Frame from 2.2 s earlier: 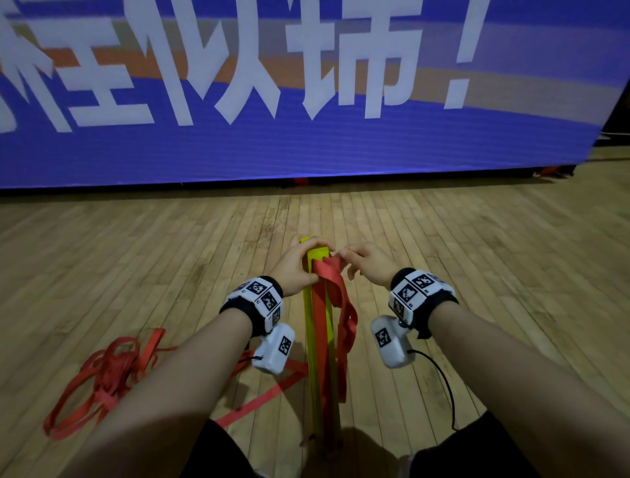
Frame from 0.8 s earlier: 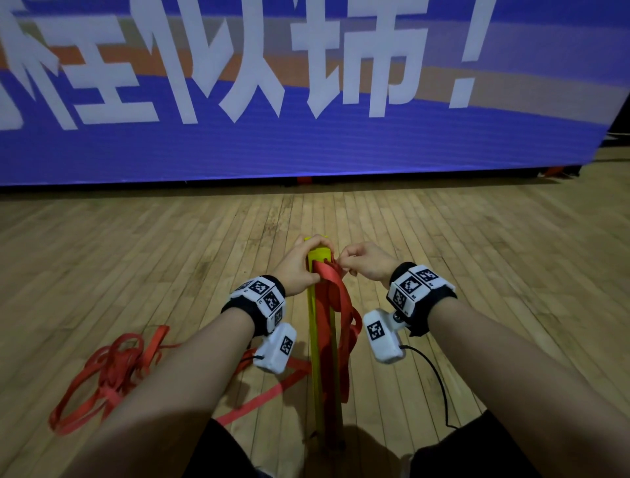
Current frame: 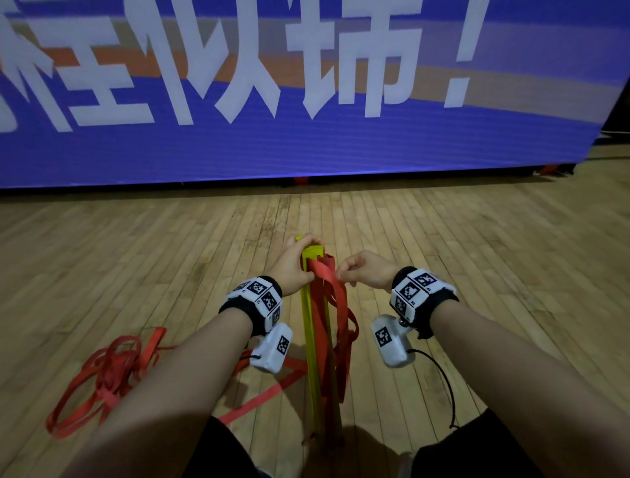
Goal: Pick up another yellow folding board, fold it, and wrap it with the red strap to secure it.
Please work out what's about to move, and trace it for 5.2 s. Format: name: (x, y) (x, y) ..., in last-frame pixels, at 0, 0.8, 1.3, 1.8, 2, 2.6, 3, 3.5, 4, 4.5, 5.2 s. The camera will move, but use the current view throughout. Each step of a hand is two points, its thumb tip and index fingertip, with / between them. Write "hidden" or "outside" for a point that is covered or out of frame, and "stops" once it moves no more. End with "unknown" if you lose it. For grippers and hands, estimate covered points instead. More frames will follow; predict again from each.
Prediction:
red strap: (345, 317) (350, 318) (342, 314) (337, 316) (335, 315) (338, 317) (347, 319) (350, 319) (343, 321) (330, 332) (336, 322)
left hand: (310, 272)/(320, 249) (298, 268)/(309, 245) (297, 269)/(303, 244) (306, 273)/(312, 245) (310, 271)/(315, 245) (306, 271)/(311, 245) (316, 271)/(320, 245) (315, 270)/(337, 238) (291, 274)/(301, 252) (304, 275)/(312, 251) (310, 276)/(314, 252)
right hand: (335, 277)/(336, 281) (345, 289)/(345, 289) (347, 268)/(351, 271) (331, 270)/(322, 266) (330, 269)/(320, 263) (340, 272)/(339, 277) (333, 275)/(335, 281) (335, 271)/(337, 276) (360, 267)/(363, 273) (329, 274)/(328, 269) (332, 267)/(338, 272)

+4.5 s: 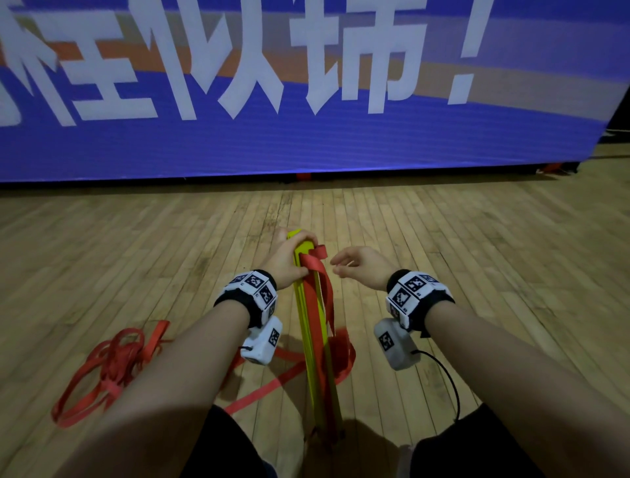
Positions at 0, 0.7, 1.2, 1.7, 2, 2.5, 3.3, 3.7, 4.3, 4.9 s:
red strap: (333, 325) (339, 316) (337, 316) (339, 315) (341, 315) (343, 314) (352, 318) (351, 318) (349, 314) (344, 311)
left hand: (307, 269)/(315, 245) (313, 270)/(317, 246) (315, 268)/(323, 244) (319, 270)/(328, 246) (324, 274)/(333, 246) (322, 255)/(315, 231) (317, 253)/(325, 237) (317, 252)/(325, 237) (317, 249)/(324, 234) (325, 250)/(328, 236)
right hand: (332, 268)/(331, 263) (335, 261)/(341, 266) (323, 270)/(334, 270) (326, 272)/(330, 269) (326, 272)/(328, 274) (325, 270)/(329, 277) (328, 273)/(336, 276) (328, 274)/(338, 275) (323, 268)/(325, 264) (332, 256)/(327, 244)

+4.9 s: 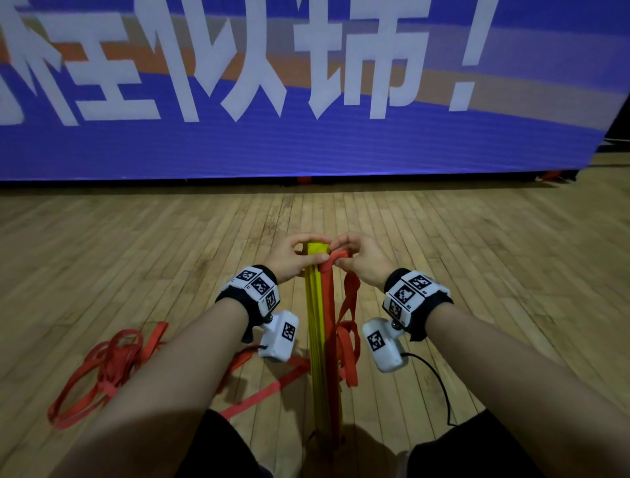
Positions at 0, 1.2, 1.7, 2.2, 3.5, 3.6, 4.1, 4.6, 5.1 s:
red strap: (346, 315) (345, 317) (341, 319) (332, 315) (351, 315) stops
right hand: (335, 260)/(330, 248) (329, 260)/(335, 250) (324, 271)/(325, 258) (313, 275)/(321, 265) (333, 252)/(337, 251) (333, 249)/(337, 248) (337, 249)/(342, 249) stops

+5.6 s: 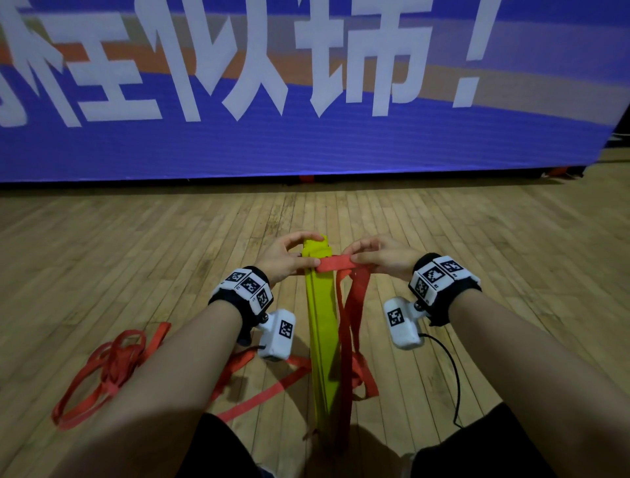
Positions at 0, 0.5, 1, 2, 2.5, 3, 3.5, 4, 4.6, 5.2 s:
stack of yellow folding slats: (325, 340) (325, 340) (325, 342) (329, 342) (328, 344) (336, 343) (335, 344) (336, 345) (341, 344) (343, 345)
red strap: (352, 317) (353, 318) (355, 319) (353, 317) (357, 319) (361, 317) (361, 316) (363, 317) (366, 319) (368, 318)
left hand: (321, 263)/(324, 240) (323, 263)/(325, 240) (327, 261)/(327, 237) (325, 274)/(321, 233) (330, 266)/(320, 242) (327, 278)/(325, 244) (331, 277)/(323, 250) (326, 277)/(326, 232) (340, 273)/(329, 243) (344, 278)/(337, 247)
right hand: (350, 259)/(341, 257) (347, 262)/(343, 257) (342, 249)/(340, 247) (342, 257)/(335, 247) (346, 262)/(336, 254) (356, 259)/(342, 252) (350, 259)/(338, 251) (353, 259)/(341, 250) (358, 252)/(343, 244) (355, 253)/(341, 243)

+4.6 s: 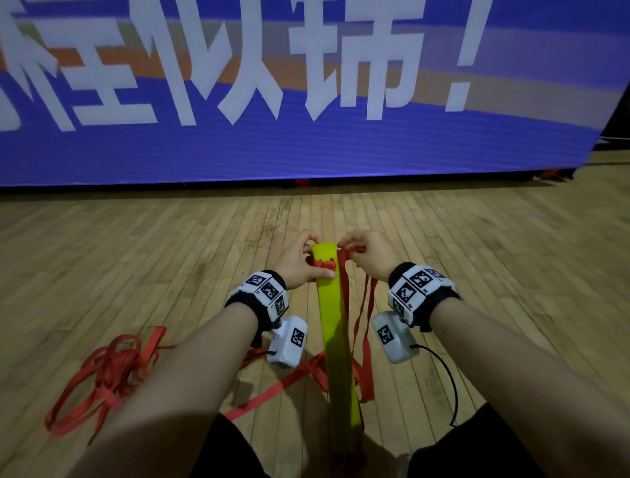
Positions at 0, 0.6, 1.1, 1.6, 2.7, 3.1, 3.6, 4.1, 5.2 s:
left hand: (335, 275)/(324, 245) (338, 279)/(332, 248) (336, 278)/(334, 254) (337, 279)/(333, 258) (334, 279)/(329, 256) (333, 276)/(327, 255) (331, 275)/(325, 256) (330, 274)/(323, 257) (332, 285)/(325, 263)
right hand: (352, 253)/(337, 245) (349, 255)/(335, 245) (350, 255)/(335, 244) (352, 261)/(341, 256) (333, 270)/(340, 266) (341, 268)/(340, 256) (346, 254)/(349, 266) (348, 260)/(346, 259) (339, 272)/(345, 266)

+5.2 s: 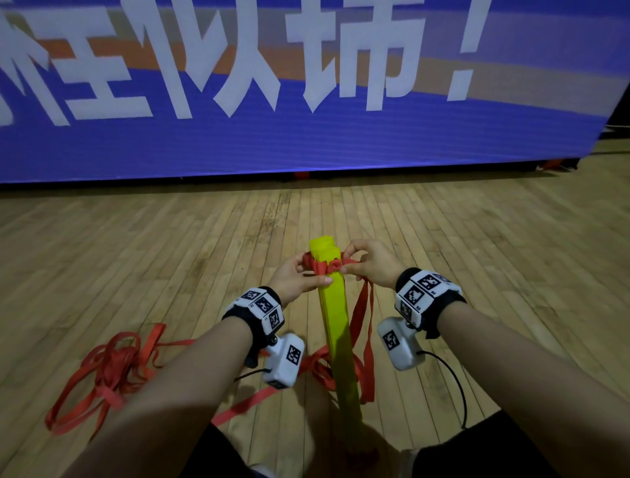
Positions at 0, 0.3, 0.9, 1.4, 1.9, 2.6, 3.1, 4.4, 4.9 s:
stack of yellow folding slats: (340, 340) (340, 340) (342, 339) (345, 337) (348, 334) (351, 334) (358, 334) stops
left hand: (331, 281)/(324, 259) (335, 277)/(325, 255) (335, 275)/(324, 259) (342, 269)/(329, 262) (334, 270)/(328, 253) (329, 272)/(332, 256) (336, 269)/(333, 258) (343, 266)/(323, 249) (341, 258)/(327, 249)
right hand: (338, 268)/(345, 262) (348, 261)/(353, 255) (354, 256)/(357, 253) (342, 264)/(351, 264) (348, 254)/(358, 261) (342, 265)/(350, 266) (348, 262)/(350, 263) (343, 267)/(349, 268) (348, 260)/(356, 269)

